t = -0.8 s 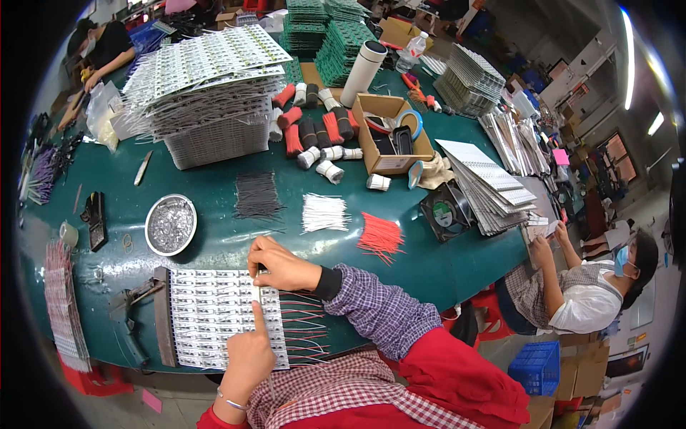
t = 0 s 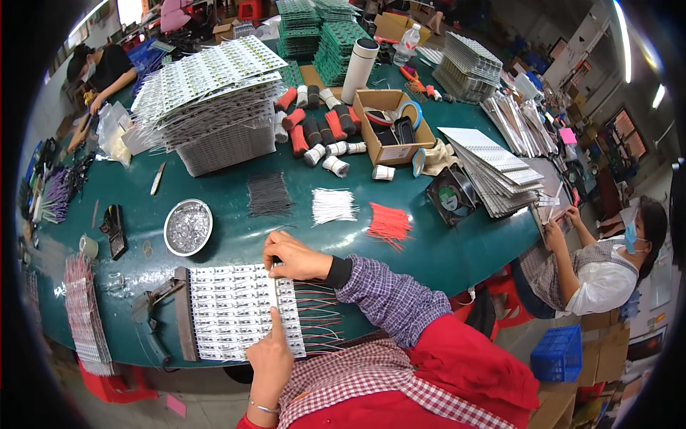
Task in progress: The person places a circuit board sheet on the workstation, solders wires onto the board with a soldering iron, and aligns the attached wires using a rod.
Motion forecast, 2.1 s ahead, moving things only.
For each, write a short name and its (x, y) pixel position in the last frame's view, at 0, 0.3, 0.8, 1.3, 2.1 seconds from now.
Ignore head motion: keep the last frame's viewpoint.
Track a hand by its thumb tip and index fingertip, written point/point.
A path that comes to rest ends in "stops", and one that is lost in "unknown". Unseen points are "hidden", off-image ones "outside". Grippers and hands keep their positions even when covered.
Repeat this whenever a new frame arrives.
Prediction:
thin white rod: (277, 300) (278, 298) (274, 304) (227, 241) (217, 221)
left hand: (281, 339)/(272, 309) (278, 332)/(269, 305) (274, 330)/(268, 306) (227, 269)/(225, 249) (188, 289)/(176, 270)
right hand: (273, 277)/(272, 270) (273, 273)/(269, 264) (280, 248)/(278, 239) (300, 232)/(289, 222) (269, 204)/(270, 202)

